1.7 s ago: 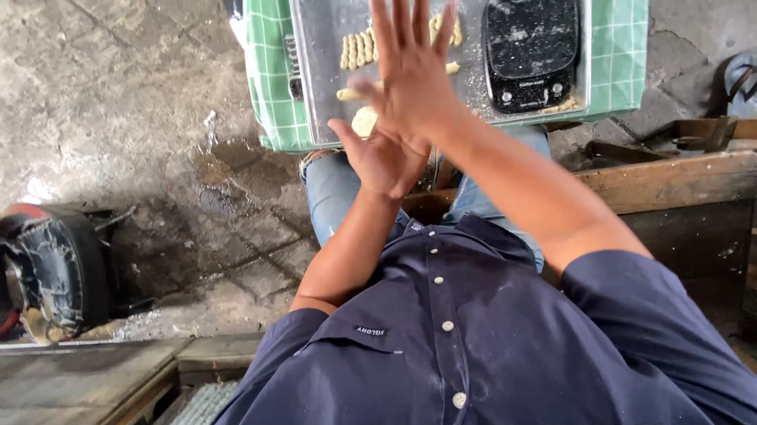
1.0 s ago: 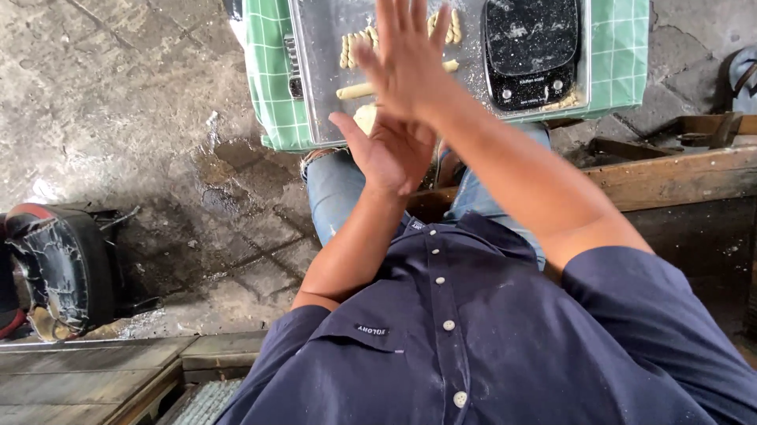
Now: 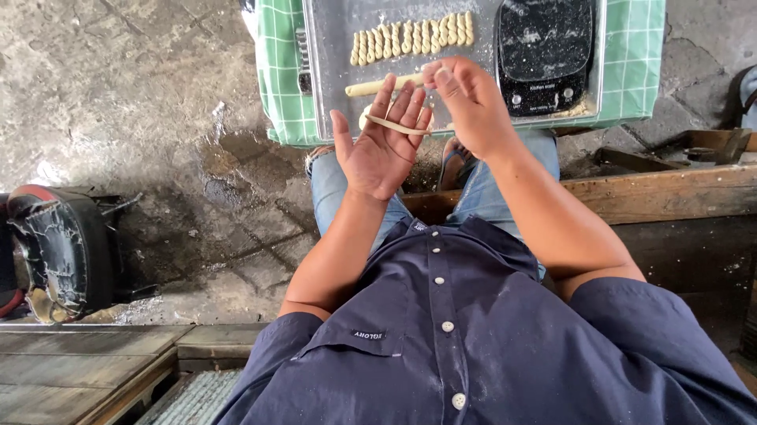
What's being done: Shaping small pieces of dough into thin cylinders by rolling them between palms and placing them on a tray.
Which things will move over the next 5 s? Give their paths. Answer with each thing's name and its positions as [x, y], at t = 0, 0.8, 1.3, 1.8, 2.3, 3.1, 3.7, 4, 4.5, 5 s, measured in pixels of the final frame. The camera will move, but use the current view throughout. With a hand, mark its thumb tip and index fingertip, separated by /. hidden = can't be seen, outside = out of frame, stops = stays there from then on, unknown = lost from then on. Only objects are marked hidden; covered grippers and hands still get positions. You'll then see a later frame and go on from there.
thin twisted dough strand: [408, 129] [415, 123] [420, 120] [423, 111] [424, 122] [402, 126] [400, 133] [404, 133] [401, 143] [402, 147]
left hand: [333, 110]/[394, 80] [346, 144]/[396, 76] [336, 113]/[412, 81] [360, 112]/[405, 91] [418, 136]/[420, 115] [389, 127]/[392, 123] [393, 130]/[392, 126] [394, 134]/[394, 132] [394, 139]/[397, 136] [400, 147]/[406, 146]
right hand: [436, 77]/[423, 82] [362, 122]/[392, 29] unknown

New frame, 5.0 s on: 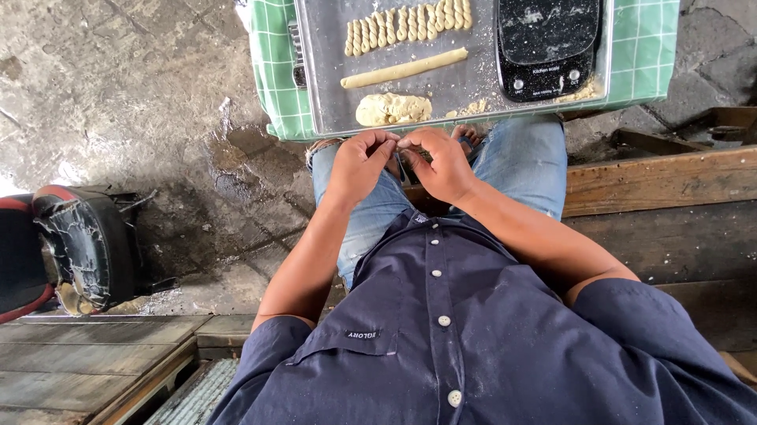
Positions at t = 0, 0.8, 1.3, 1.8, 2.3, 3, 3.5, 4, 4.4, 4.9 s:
thin twisted dough strand: [397, 143] [404, 140] [412, 139] [408, 144] [410, 148] [412, 141] stops
left hand: [395, 143]/[401, 142] [397, 134]/[397, 141] [403, 143]/[400, 137] [398, 141]/[396, 143] [409, 146]/[402, 138] [411, 148]/[407, 140] [407, 147]/[405, 151] [410, 150]/[409, 146] [409, 155]/[407, 141] [411, 157]/[402, 144]
right hand: [404, 149]/[405, 142] [409, 150]/[406, 130] [410, 144]/[414, 129] [418, 141]/[407, 129] [412, 150]/[413, 140] [419, 141]/[418, 125] [414, 146]/[414, 137] [418, 147]/[420, 139] [420, 143]/[422, 135] [423, 137]/[430, 123]

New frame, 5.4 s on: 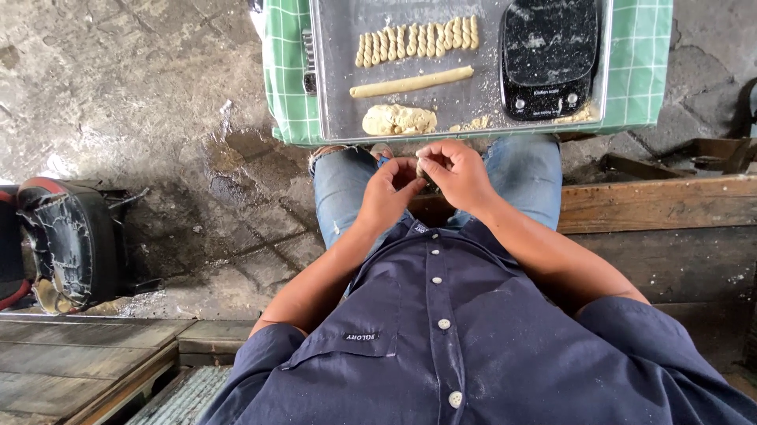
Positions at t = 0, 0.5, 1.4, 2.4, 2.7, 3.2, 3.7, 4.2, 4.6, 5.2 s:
thin twisted dough strand: [420, 169] [414, 161] [403, 167] [405, 160] [390, 151] [346, 42] [361, 18] stops
left hand: [427, 182]/[420, 170] [422, 170]/[415, 166] [404, 170]/[404, 166] [407, 166]/[405, 156] [388, 149]/[389, 143] [348, 48]/[347, 53] [360, 15]/[361, 13] [359, 16]/[355, 9] [344, 16]/[351, 9] [349, 23]/[355, 1]
right hand: [418, 161]/[421, 156] [428, 150]/[425, 144] [409, 175]/[411, 166] [412, 174]/[414, 166] [418, 176]/[416, 169] [425, 179]/[423, 176] [443, 175]/[441, 172] stops

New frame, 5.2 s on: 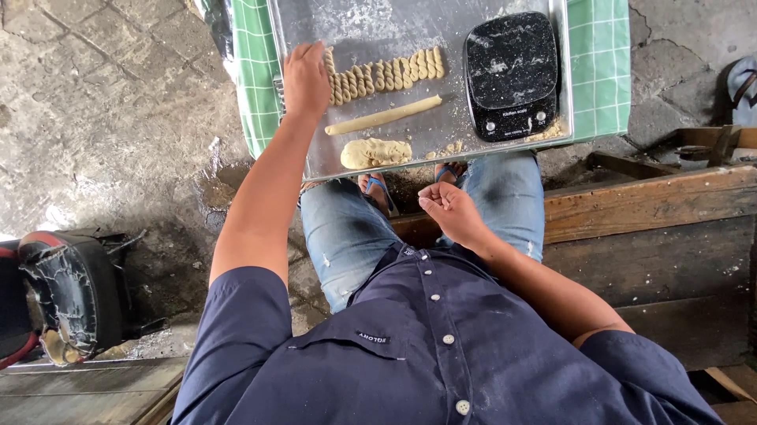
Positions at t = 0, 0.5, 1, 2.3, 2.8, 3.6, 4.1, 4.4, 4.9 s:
small dough piece: hidden hidden hidden hidden [440, 92] [470, 88] [512, 82] [509, 79] [480, 90]
left hand: [318, 63]/[322, 42] [350, 73]/[323, 38] [328, 212]/[331, 202] [331, 214]/[334, 206] [330, 212]/[333, 206] [329, 209]/[332, 203] [329, 209]/[332, 203] [355, 235]/[367, 220] [336, 385]/[388, 336]
right hand: [422, 200]/[420, 198] [421, 199]/[420, 196] [440, 109]/[434, 91] [437, 94]/[432, 89] [443, 95]/[436, 87] [471, 91]/[466, 82] [541, 80]/[528, 60] [512, 82]/[518, 71] [484, 91]/[487, 84]

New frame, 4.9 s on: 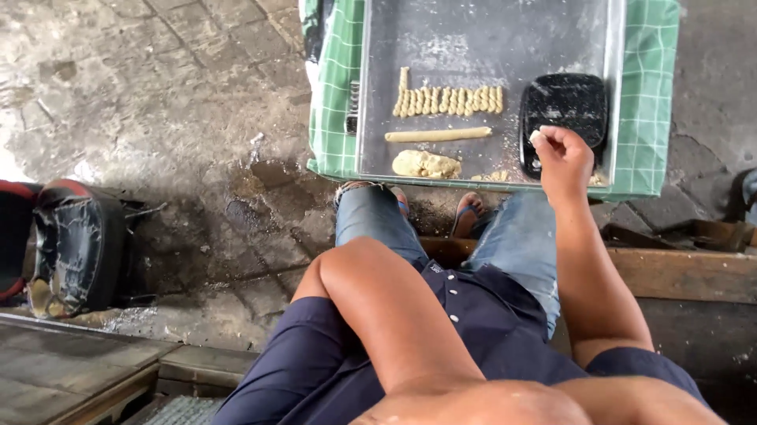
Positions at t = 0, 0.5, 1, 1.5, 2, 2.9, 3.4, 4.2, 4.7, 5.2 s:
small dough piece: [536, 137] [462, 201] [426, 218] [431, 210] [445, 212] [447, 204] [441, 213] [446, 227] [446, 204] [446, 223]
left hand: [463, 291]/[497, 272] [464, 224]/[450, 215] [424, 219]/[420, 208] [430, 215]/[426, 209] [443, 217]/[440, 208] [447, 210]/[444, 205] [441, 219]/[441, 213] [439, 226]/[446, 229] [441, 207]/[438, 200] [446, 229]/[440, 223]
right hand: [538, 140]/[541, 134] [468, 197]/[474, 199] [429, 218]/[429, 214] [437, 215]/[444, 207] [448, 211]/[451, 206] [455, 212]/[455, 209] [444, 215]/[446, 213] [497, 142]/[502, 151] [450, 209]/[457, 203] [452, 226]/[457, 209]

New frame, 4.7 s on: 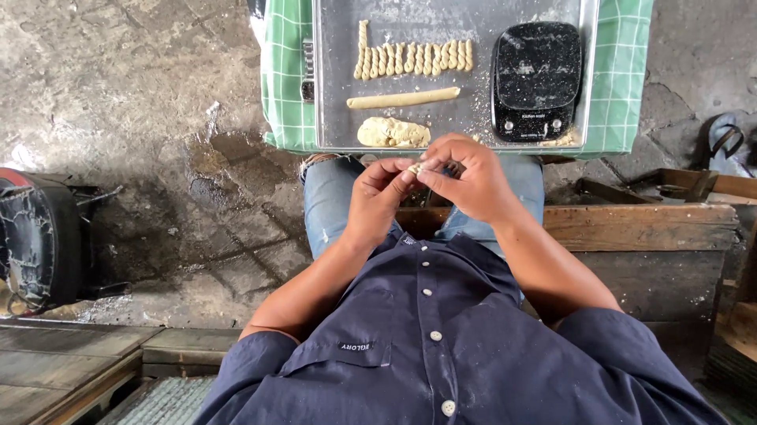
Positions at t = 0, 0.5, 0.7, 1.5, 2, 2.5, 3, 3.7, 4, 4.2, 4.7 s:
small dough piece: [416, 169] [417, 189] [412, 182] [418, 182] [417, 187] [423, 189] [425, 192] [418, 169] [421, 183] [417, 185] [408, 189]
left hand: [412, 172]/[410, 164] [418, 195]/[413, 189] [412, 180]/[410, 175] [422, 191]/[418, 177] [418, 194]/[414, 181] [418, 185]/[413, 179] [427, 199]/[425, 192] [420, 182]/[418, 155] [420, 189]/[418, 180] [406, 176]/[409, 173] [403, 192]/[412, 196]
right hand: [420, 174]/[428, 168] [425, 191]/[429, 173] [414, 191]/[418, 174] [421, 182]/[430, 181] [417, 188]/[421, 185] [419, 197]/[426, 181] [425, 198]/[431, 182] [420, 171]/[422, 157] [421, 185]/[427, 173] [419, 187]/[425, 176] [414, 190]/[414, 179]

